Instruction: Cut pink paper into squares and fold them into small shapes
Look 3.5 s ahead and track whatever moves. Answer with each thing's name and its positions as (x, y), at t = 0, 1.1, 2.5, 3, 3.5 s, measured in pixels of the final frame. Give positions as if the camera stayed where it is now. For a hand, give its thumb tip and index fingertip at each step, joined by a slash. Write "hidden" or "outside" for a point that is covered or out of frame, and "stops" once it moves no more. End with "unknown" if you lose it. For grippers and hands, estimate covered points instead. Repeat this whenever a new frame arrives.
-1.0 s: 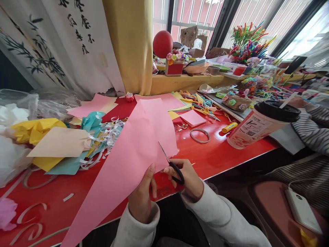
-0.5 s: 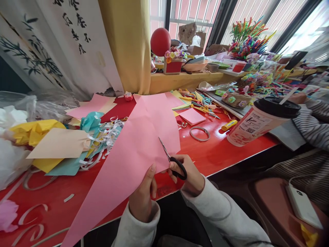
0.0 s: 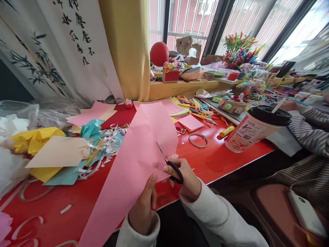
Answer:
large pink paper sheet: hidden (135, 168) (141, 173) (142, 175) (143, 178)
right hand: (161, 170)/(164, 174) (161, 162)/(166, 170) (159, 161)/(169, 168) (160, 163)/(172, 169) (161, 163)/(167, 170)

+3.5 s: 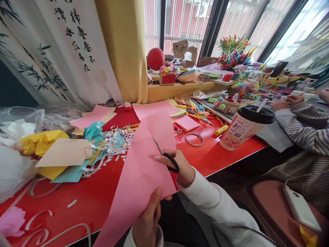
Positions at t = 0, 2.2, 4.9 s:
large pink paper sheet: (141, 173) hidden (138, 199)
black-handled scissors: (165, 155) (165, 153) (164, 147)
right hand: (156, 158)/(162, 165) (154, 157)/(166, 161) (154, 153)/(155, 144)

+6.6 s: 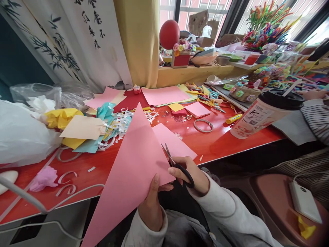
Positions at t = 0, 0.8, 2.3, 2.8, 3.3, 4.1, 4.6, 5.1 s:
large pink paper sheet: (135, 168) (159, 171) (160, 170) (155, 171) (154, 174) (155, 174) stops
black-handled scissors: (175, 165) (185, 142) (190, 159) (191, 164) (191, 167) (190, 167) (189, 163) (188, 164)
left hand: (159, 175)/(164, 180) (121, 186)/(117, 173) (161, 147)/(164, 124) (160, 145)/(160, 123) (159, 145)/(159, 123) (159, 145)/(159, 123) (160, 146)/(160, 124) (161, 147)/(161, 126)
right hand: (166, 172)/(163, 173) (175, 150)/(176, 139) (184, 164)/(179, 163) (184, 174)/(186, 175) (182, 178)/(192, 178) (182, 176)/(190, 179) (179, 170)/(188, 174) (179, 171)/(185, 174)

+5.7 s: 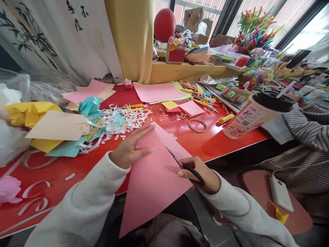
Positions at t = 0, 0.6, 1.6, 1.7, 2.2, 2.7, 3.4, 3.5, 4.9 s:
black-handled scissors: (184, 166) (183, 167) (180, 162) (180, 162) (178, 161) (176, 160) (175, 157) stops
left hand: (154, 150)/(155, 126) (156, 152)/(156, 128) (156, 152)/(155, 129) (156, 153)/(156, 130) (157, 154)/(156, 131) (158, 155)/(159, 132) (158, 155)/(159, 132) (158, 155)/(159, 132) (155, 146)/(155, 131)
right hand: (176, 174)/(183, 177) (178, 176)/(184, 178) (170, 173)/(185, 171) (170, 172)/(185, 171) (168, 167)/(181, 169) (168, 166)/(179, 169) (166, 164)/(179, 167) (166, 163)/(178, 167) (164, 162)/(177, 165)

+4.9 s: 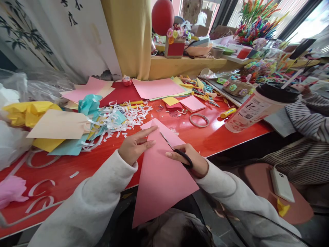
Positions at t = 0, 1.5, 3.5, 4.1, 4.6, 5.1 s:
large pink paper sheet: (161, 178) (161, 178) (184, 203) (199, 177) (172, 145) (168, 144)
black-handled scissors: (176, 151) (174, 148) (195, 161) (224, 146) (191, 132) (186, 132)
pink paper offcut strip: hidden hidden (158, 131) (142, 53) (76, 72) (89, 79)
left hand: (157, 141)/(156, 127) (157, 139)/(155, 126) (170, 152)/(169, 136) (120, 46)/(130, 45) (61, 58)/(69, 59) (92, 75)/(91, 77)
right hand: (167, 157)/(180, 160) (165, 153)/(178, 156) (190, 173)/(179, 161) (212, 152)/(203, 142) (182, 138)/(179, 133) (175, 137)/(175, 130)

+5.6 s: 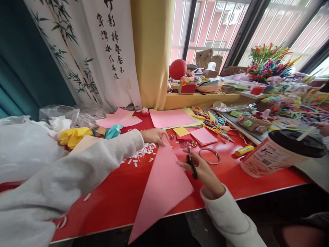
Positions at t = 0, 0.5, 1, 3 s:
large pink paper sheet: (163, 184) (160, 172) (195, 182) (169, 179)
black-handled scissors: (191, 161) (197, 174) (219, 175) (219, 175)
left hand: (168, 147)/(170, 142) (161, 132)/(161, 129) (187, 211)/(176, 160) (133, 214)/(130, 201)
right hand: (183, 164)/(184, 151) (189, 167)/(183, 162) (192, 180)/(191, 178) (192, 176)/(185, 173)

